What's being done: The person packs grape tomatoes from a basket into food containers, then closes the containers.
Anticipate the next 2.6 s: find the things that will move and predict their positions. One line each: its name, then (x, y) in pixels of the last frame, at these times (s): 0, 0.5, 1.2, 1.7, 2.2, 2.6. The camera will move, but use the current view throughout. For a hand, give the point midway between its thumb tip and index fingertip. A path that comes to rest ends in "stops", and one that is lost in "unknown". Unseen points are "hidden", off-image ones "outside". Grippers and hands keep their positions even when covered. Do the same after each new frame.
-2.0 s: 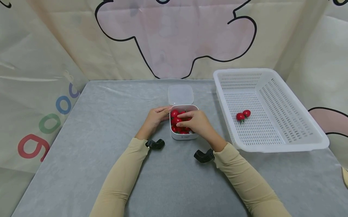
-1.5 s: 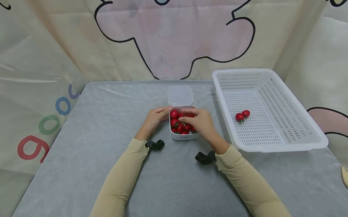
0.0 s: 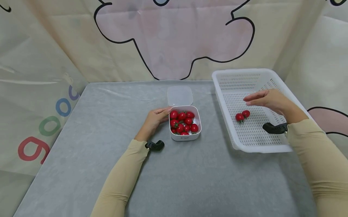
red grape tomato: (246, 114) (246, 114) (245, 113) (247, 112) (246, 108) (240, 88)
right hand: (247, 101) (247, 110) (245, 112) (248, 111) (248, 106) (243, 88)

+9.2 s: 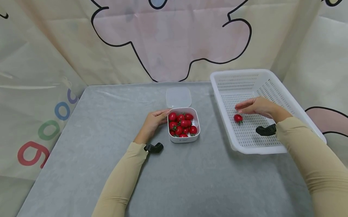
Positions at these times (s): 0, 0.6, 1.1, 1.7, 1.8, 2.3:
red grape tomato: (238, 118) (238, 119) (236, 118) (237, 108) (237, 106) (239, 98)
right hand: (240, 109) (239, 114) (236, 118) (238, 106) (239, 104) (241, 95)

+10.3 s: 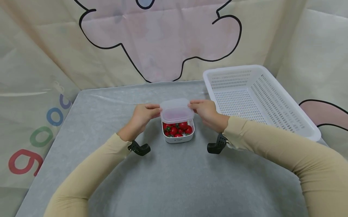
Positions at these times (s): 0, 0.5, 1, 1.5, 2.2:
translucent square container lid: (177, 111) (177, 118) (177, 121) stops
left hand: (164, 108) (164, 114) (166, 118) (166, 120) (167, 126)
right hand: (192, 104) (193, 110) (194, 115) (194, 118) (193, 123)

